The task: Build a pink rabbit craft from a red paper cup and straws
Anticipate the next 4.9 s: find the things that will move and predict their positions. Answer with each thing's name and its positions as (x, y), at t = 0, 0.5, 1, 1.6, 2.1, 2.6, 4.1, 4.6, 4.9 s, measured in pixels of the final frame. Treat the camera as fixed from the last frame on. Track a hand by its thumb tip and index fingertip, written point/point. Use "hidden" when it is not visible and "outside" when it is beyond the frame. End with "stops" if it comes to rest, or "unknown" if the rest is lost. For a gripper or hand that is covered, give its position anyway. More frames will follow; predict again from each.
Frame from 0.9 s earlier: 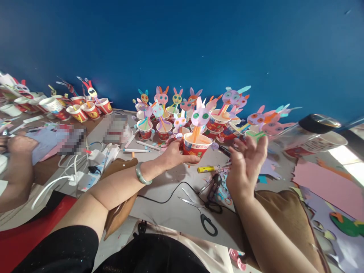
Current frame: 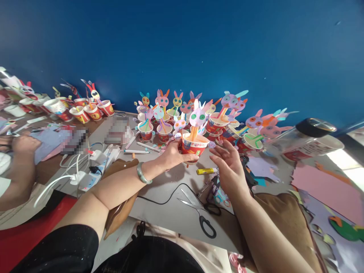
red paper cup with pink rabbit on orange straws: (194, 143) (194, 143) (197, 146) (202, 141) (196, 137) (196, 135) (201, 140) (201, 137) (192, 119)
left hand: (201, 157)/(198, 148) (203, 158)/(197, 147) (205, 162)/(202, 148) (204, 165)/(201, 150) (203, 156)/(197, 144) (202, 154)/(196, 142) (204, 159)/(202, 142) unknown
right hand: (212, 154)/(222, 139) (195, 165)/(197, 149) (190, 168)/(189, 167) (192, 163)/(192, 166) (192, 165)/(192, 164) (193, 164)/(193, 164) (210, 156)/(210, 143) (212, 147)/(213, 145) unknown

